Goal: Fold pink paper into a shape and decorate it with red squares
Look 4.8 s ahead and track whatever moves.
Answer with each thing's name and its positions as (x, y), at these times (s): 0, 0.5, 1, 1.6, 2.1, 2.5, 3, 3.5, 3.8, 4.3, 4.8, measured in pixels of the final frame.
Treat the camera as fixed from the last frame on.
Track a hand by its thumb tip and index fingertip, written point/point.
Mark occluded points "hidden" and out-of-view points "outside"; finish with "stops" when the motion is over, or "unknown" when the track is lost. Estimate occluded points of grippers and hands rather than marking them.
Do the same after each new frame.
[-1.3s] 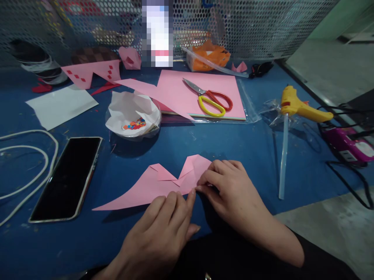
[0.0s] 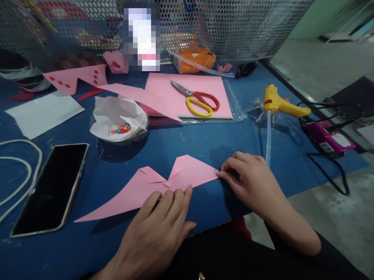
left hand: (192, 216)/(192, 188) (194, 215)/(193, 188) (197, 214)/(198, 185) (200, 211)/(201, 183) (201, 214)/(199, 184) (199, 218)/(193, 189) (158, 224)/(162, 205) (147, 202)/(148, 207) (146, 202)/(147, 207) (133, 206)/(134, 211) (115, 212)/(118, 217)
right hand: (219, 171)/(222, 175) (218, 172)/(219, 177) (218, 172)/(219, 177) (225, 168)/(226, 169) (210, 213)/(209, 180) (201, 237)/(204, 183) (173, 252)/(173, 196) (171, 251)/(168, 198) (166, 254)/(163, 203) (159, 255)/(153, 203) (155, 260)/(148, 203)

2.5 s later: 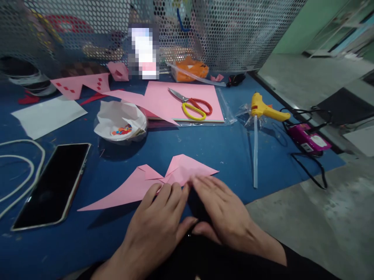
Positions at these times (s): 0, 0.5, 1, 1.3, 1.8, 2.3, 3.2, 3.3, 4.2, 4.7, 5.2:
folded pink paper: (165, 180) (163, 185) stops
left hand: (193, 210)/(188, 185) (155, 216)/(159, 199) (145, 197)/(146, 202) (144, 196)/(145, 202) (132, 201)/(132, 206) (114, 206)/(117, 211) (139, 231)/(143, 205) (142, 232)/(144, 205) (154, 234)/(149, 205) (168, 235)/(152, 201) (136, 242)/(127, 209)
right hand: (194, 226)/(197, 177) (169, 242)/(169, 192) (166, 241)/(164, 194) (162, 245)/(160, 198) (155, 246)/(151, 198) (152, 253)/(145, 198) (146, 259)/(145, 200) (146, 258)/(145, 199) (157, 261)/(161, 196) (212, 194)/(210, 179) (196, 195)/(185, 185)

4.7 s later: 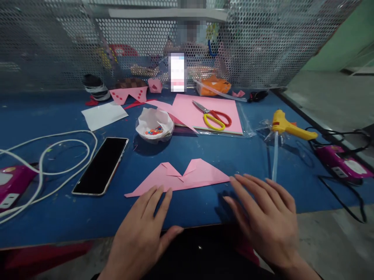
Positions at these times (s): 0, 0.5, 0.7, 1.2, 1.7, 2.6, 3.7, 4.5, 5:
left hand: (182, 224)/(171, 191) (154, 223)/(150, 194) (137, 222)/(137, 197) (169, 194)/(176, 189) (171, 187)/(176, 188) (171, 182)/(175, 185) (194, 203)/(194, 181) stops
right hand: (226, 196)/(225, 182) (211, 194)/(201, 184) (222, 192)/(212, 181) (191, 194)/(186, 192) (190, 182)/(186, 185) (191, 180)/(190, 184) (213, 175)/(212, 179) (242, 167)/(240, 170) (200, 204)/(204, 180)

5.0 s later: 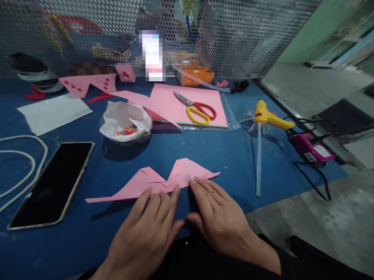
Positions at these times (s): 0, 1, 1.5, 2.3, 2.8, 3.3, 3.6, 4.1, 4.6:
left hand: (179, 214)/(180, 187) (139, 196)/(142, 204) (125, 197)/(128, 205) (153, 232)/(151, 204) (146, 231)/(141, 204) (111, 244)/(107, 219) (157, 240)/(148, 203) (121, 227)/(126, 206) (149, 205)/(158, 194)
right hand: (188, 214)/(191, 184) (162, 237)/(159, 199) (153, 241)/(152, 199) (157, 231)/(151, 201) (157, 230)/(149, 201) (157, 230)/(149, 201) (159, 229)/(153, 199) (209, 197)/(206, 178) (184, 194)/(176, 190)

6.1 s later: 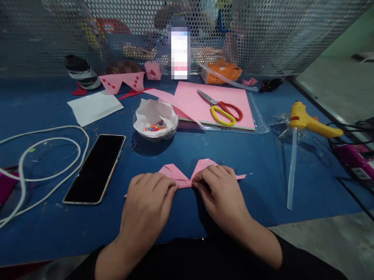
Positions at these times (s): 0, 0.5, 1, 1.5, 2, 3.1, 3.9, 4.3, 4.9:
left hand: (175, 184)/(176, 190) (178, 188)/(181, 183) (190, 203)/(194, 186) (203, 209)/(201, 181) (200, 206)/(202, 181) (195, 207)/(199, 184) (167, 192)/(173, 188) (169, 184)/(170, 191) (146, 189)/(144, 196)
right hand: (196, 180)/(194, 185) (197, 179)/(195, 179) (211, 178)/(209, 177) (217, 176)/(213, 176) (232, 171)/(231, 170) (214, 215)/(212, 181) (194, 215)/(184, 188) (190, 218)/(180, 188) (190, 215)/(178, 188)

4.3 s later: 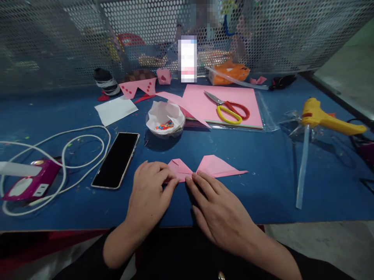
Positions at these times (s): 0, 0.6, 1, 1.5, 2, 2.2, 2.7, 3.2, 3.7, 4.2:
left hand: (175, 175)/(176, 182) (156, 178)/(154, 185) (148, 179)/(147, 185) (183, 204)/(184, 182) (158, 207)/(153, 183) (182, 211)/(184, 185) (178, 209)/(174, 183) (177, 205)/(171, 179) (192, 205)/(193, 179) (192, 207)/(190, 178)
right hand: (193, 207)/(185, 180) (194, 205)/(184, 180) (194, 204)/(183, 180) (194, 206)/(184, 182) (195, 205)/(184, 181) (195, 206)/(185, 182) (215, 198)/(211, 175) (228, 194)/(229, 172) (200, 213)/(194, 183) (230, 195)/(235, 170)

